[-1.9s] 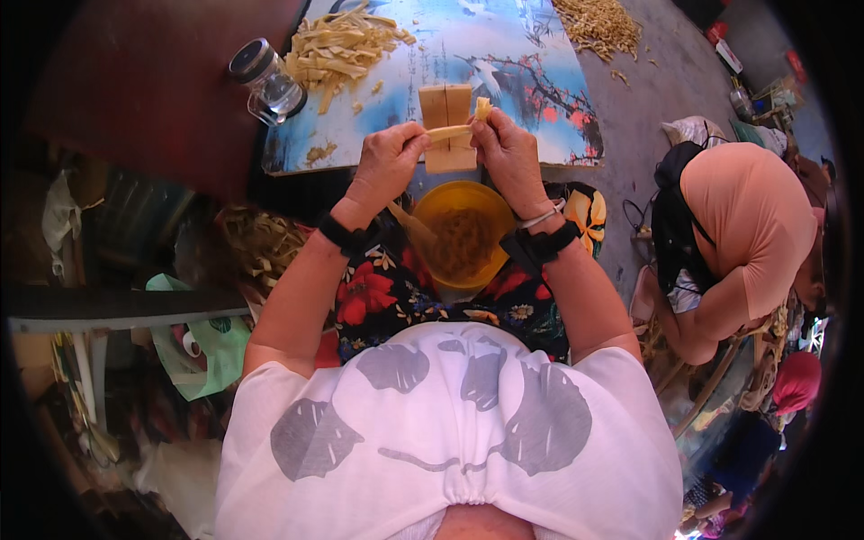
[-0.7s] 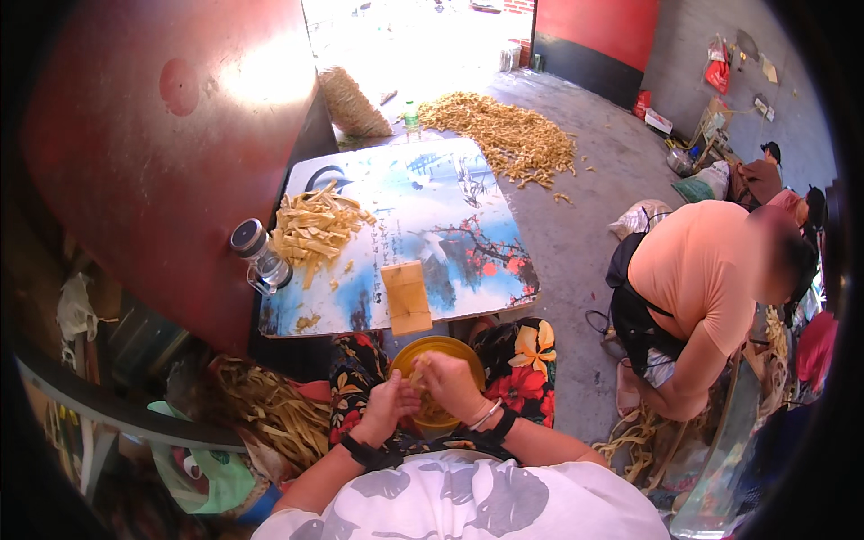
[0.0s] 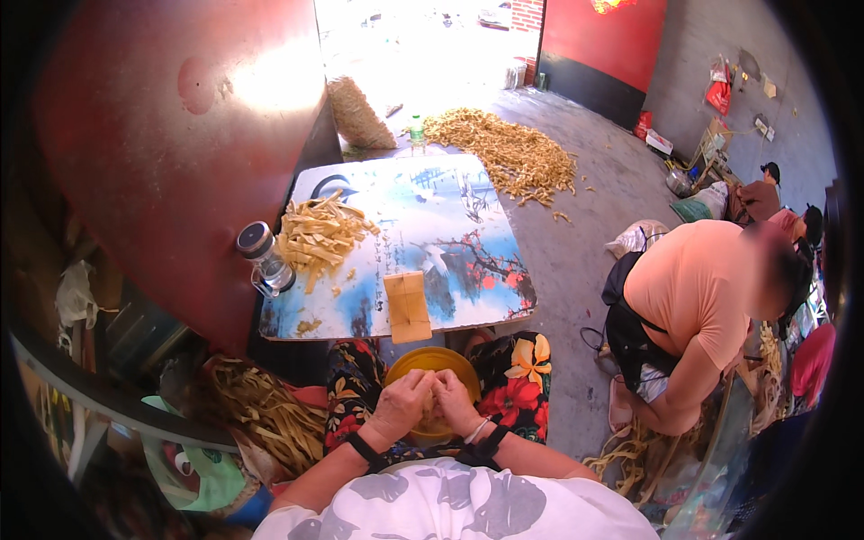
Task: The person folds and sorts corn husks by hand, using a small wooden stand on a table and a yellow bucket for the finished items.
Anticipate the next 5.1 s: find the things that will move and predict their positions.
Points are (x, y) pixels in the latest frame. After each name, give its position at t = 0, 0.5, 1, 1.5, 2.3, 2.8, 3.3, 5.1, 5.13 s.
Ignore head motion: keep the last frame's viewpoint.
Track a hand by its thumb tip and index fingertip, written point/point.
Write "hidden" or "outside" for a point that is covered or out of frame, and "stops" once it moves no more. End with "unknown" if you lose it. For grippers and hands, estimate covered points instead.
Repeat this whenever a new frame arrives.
pale yellow corn husk strip: (429, 397) (422, 388) (416, 382) (404, 367) (421, 378) (423, 365) (424, 377) (424, 365) (425, 365)
left hand: (426, 390)/(434, 379) (418, 391)/(422, 382) (414, 388)/(409, 387) (408, 375)/(411, 365) (419, 383)/(416, 376) (415, 383)/(412, 387) (415, 389)/(413, 391) (419, 368)/(423, 365) (420, 368)/(422, 364)
right hand: (433, 377)/(429, 381) (421, 385)/(418, 385) (420, 386)/(424, 380) (418, 384)/(420, 383) (419, 357)/(425, 362) (421, 380)/(422, 374) (430, 371)/(428, 374) (419, 372)/(414, 361) (421, 371)/(416, 360)

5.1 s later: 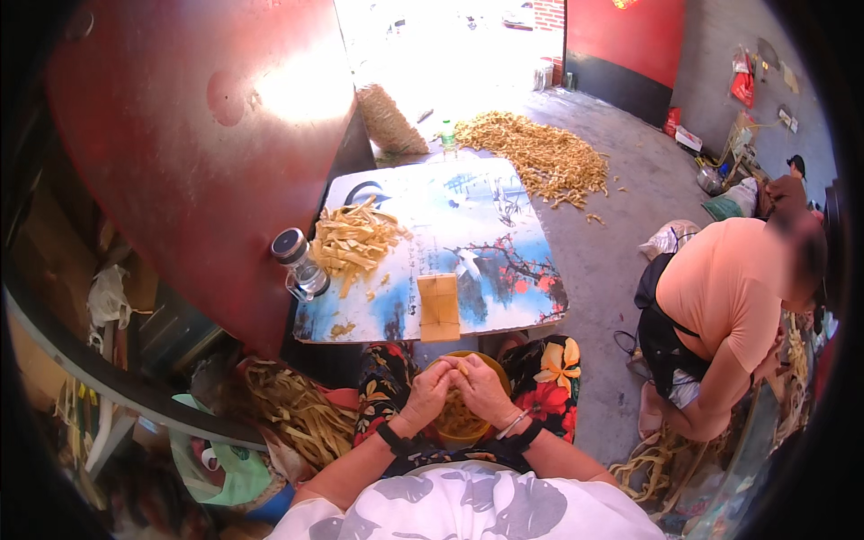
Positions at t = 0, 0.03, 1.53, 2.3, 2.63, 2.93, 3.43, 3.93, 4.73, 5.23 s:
pale yellow corn husk strip: (458, 367) (458, 368) (448, 400) (449, 389) (443, 395) (447, 384) (438, 374) (457, 362) (446, 309) (453, 289)
left hand: (453, 371)/(456, 367) (453, 371)/(456, 367) (447, 401)/(448, 399) (444, 394)/(446, 385) (441, 388)/(444, 376) (444, 390)/(445, 390) (445, 387)/(452, 379) (448, 380)/(453, 383) (425, 314)/(423, 313) (417, 293)/(419, 298)
right hand: (452, 374)/(447, 363) (454, 374)/(450, 362) (452, 408)/(449, 401) (450, 391)/(450, 388) (453, 389)/(445, 393) (453, 384)/(453, 386) (455, 386)/(454, 387) (447, 379)/(450, 370) (460, 303)/(460, 308) (458, 297)/(459, 297)

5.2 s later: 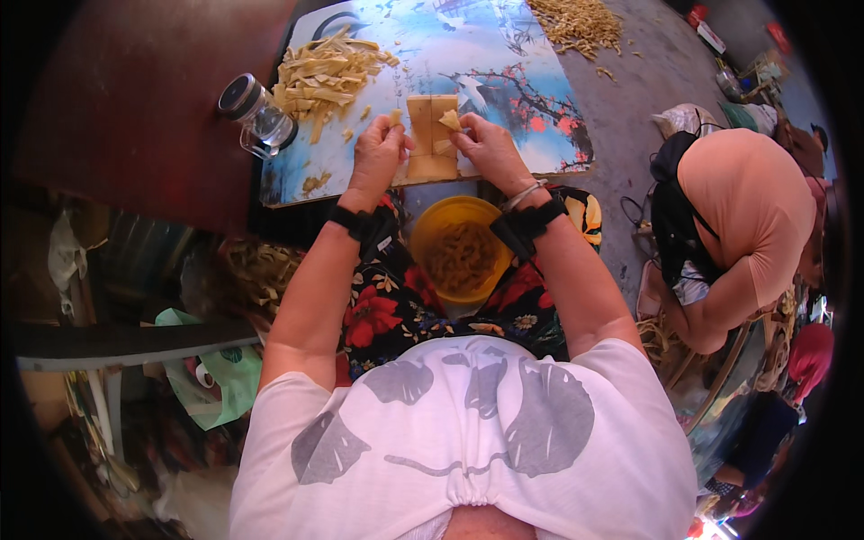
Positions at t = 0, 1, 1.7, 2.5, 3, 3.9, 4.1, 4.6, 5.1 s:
pale yellow corn husk strip: (450, 123) (448, 155) (452, 146) (436, 136) (434, 136) (440, 140) (442, 141) (450, 200) (454, 227)
left hand: (403, 129)/(406, 135) (405, 143)/(414, 127) (411, 166)/(412, 144) (430, 132)/(432, 137) (432, 138)/(430, 135) (431, 141)/(432, 146) (427, 136)/(432, 145) (391, 193)/(399, 195) (450, 228)/(450, 226)
right hand: (455, 132)/(456, 132) (457, 154)/(459, 161) (459, 149)/(464, 154) (448, 139)/(453, 139) (444, 139)/(450, 140) (445, 149)/(450, 147) (455, 148)/(456, 150) (461, 192)/(451, 195) (453, 212)/(455, 212)

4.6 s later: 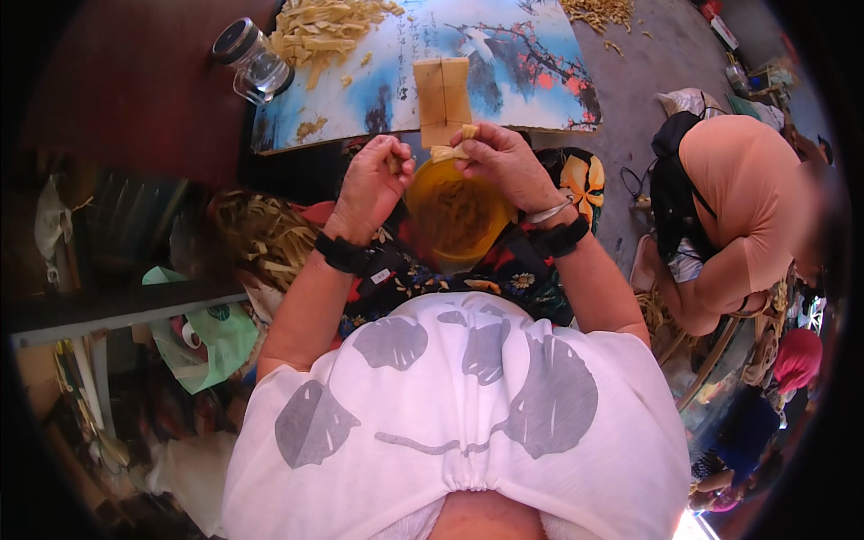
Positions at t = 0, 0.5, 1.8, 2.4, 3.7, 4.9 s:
pale yellow corn husk strip: (452, 150) (456, 177) hidden hidden hidden hidden
long pale yellow corn husk strip: hidden hidden hidden hidden (324, 190) (415, 283)
left hand: (390, 140)/(399, 142) (452, 178)/(452, 177) (238, 242)/(244, 233) (296, 234)/(297, 233) (308, 205)/(306, 202) (319, 236)/(330, 233)
right hand: (465, 141)/(453, 144) (455, 163)/(457, 163) (466, 240)/(461, 230) (474, 253)/(469, 242) (365, 245)/(346, 231) (378, 259)/(392, 278)

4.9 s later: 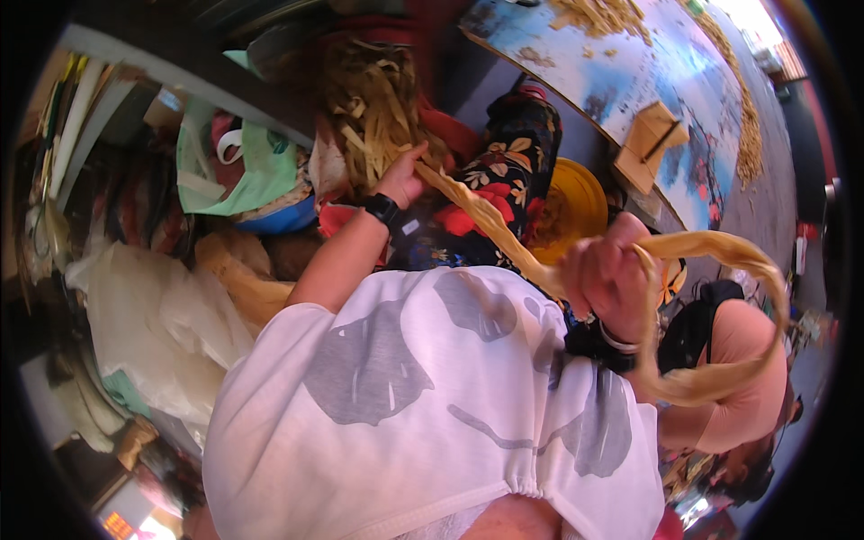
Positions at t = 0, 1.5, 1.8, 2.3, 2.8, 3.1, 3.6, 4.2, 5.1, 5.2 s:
long pale yellow corn husk strip: (527, 259) (661, 243) (670, 260) (593, 235) (552, 223) (566, 222) (585, 225) (587, 215) (596, 218) (613, 199)
left hand: (423, 143)/(435, 147) (590, 188)/(586, 218) (588, 195)/(585, 190) (580, 202)/(585, 219) (557, 210)/(560, 211) (557, 225)/(560, 224) (565, 218)/(590, 196) (587, 217)/(590, 212) (590, 196)/(590, 192) (603, 199)/(609, 195)
right hand: (644, 255)/(614, 269) (747, 300)/(745, 283) (719, 283)/(706, 269) (599, 244)/(601, 238) (564, 252)/(569, 243) (566, 250)/(572, 240) (591, 220)/(582, 219) (592, 218)/(589, 214) (602, 237)/(598, 242) (614, 228)/(611, 231)

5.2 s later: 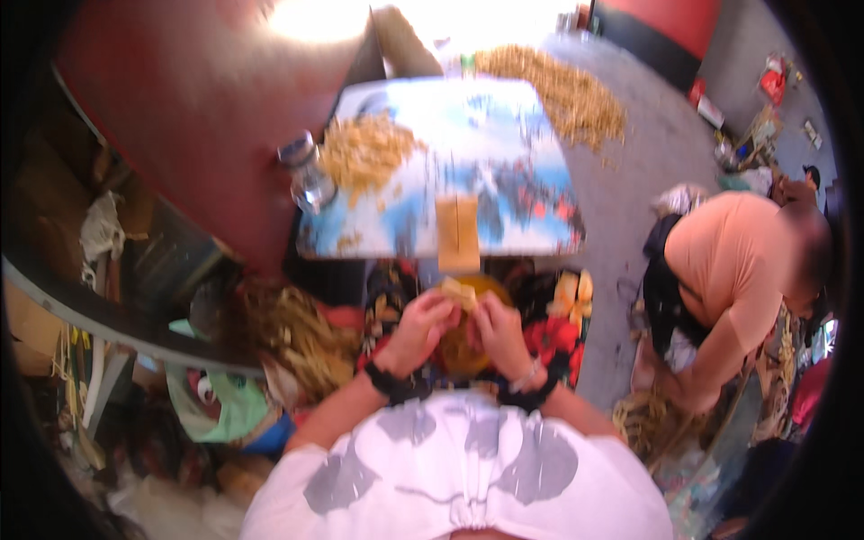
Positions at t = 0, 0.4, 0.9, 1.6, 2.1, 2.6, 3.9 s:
long pale yellow corn husk strip: (459, 293) (453, 297) (468, 303) (459, 253) (424, 272) (460, 269) (474, 318)
left hand: (449, 300)/(456, 292) (454, 311)/(456, 300) (456, 319)/(453, 318) (445, 258)/(444, 260) (431, 214)/(431, 219) (457, 272)/(462, 267) (465, 320)/(474, 304)
right hand: (475, 311)/(477, 314) (468, 303)/(471, 300) (457, 313)/(457, 309) (477, 243)/(475, 252) (477, 216)/(480, 215) (467, 277)/(471, 267) (480, 304)/(474, 309)

